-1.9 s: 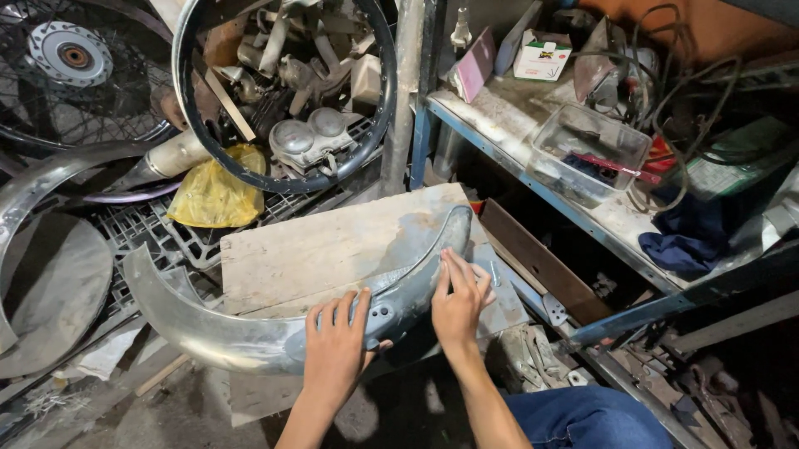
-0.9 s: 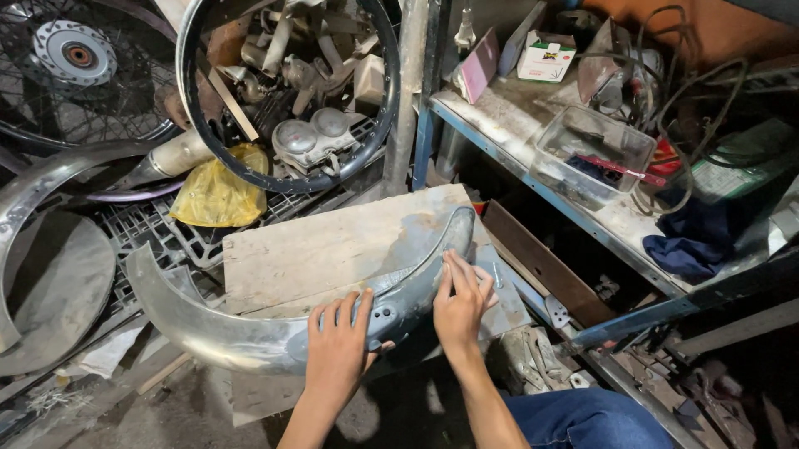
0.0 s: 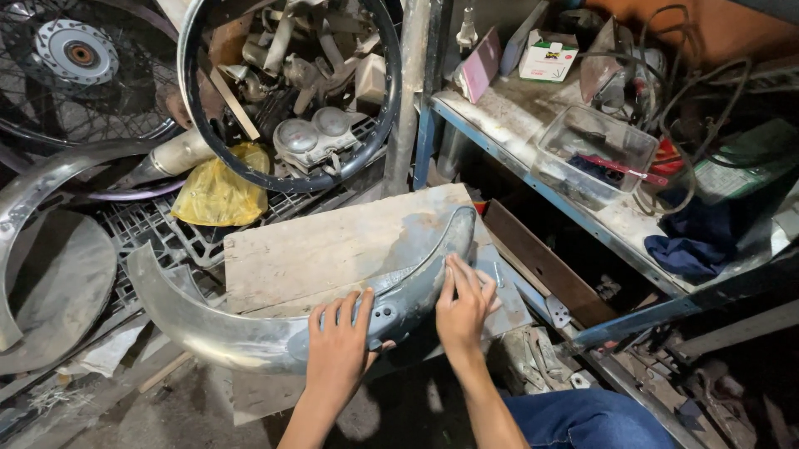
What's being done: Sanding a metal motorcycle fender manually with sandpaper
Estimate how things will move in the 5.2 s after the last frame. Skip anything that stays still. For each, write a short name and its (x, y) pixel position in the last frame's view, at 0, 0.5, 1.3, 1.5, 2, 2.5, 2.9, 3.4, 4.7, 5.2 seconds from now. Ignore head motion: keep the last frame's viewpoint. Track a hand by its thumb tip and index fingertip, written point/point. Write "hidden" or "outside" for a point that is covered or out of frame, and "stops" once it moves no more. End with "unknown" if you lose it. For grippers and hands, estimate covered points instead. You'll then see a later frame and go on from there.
right hand: (445, 273)/(446, 259) (448, 274)/(448, 260) (443, 289)/(445, 273) (448, 275)/(448, 260) (447, 276)/(447, 261) (447, 275)/(448, 259) (446, 283)/(445, 267) (444, 283)/(444, 267) (445, 263)/(446, 251) (446, 266)/(449, 253)

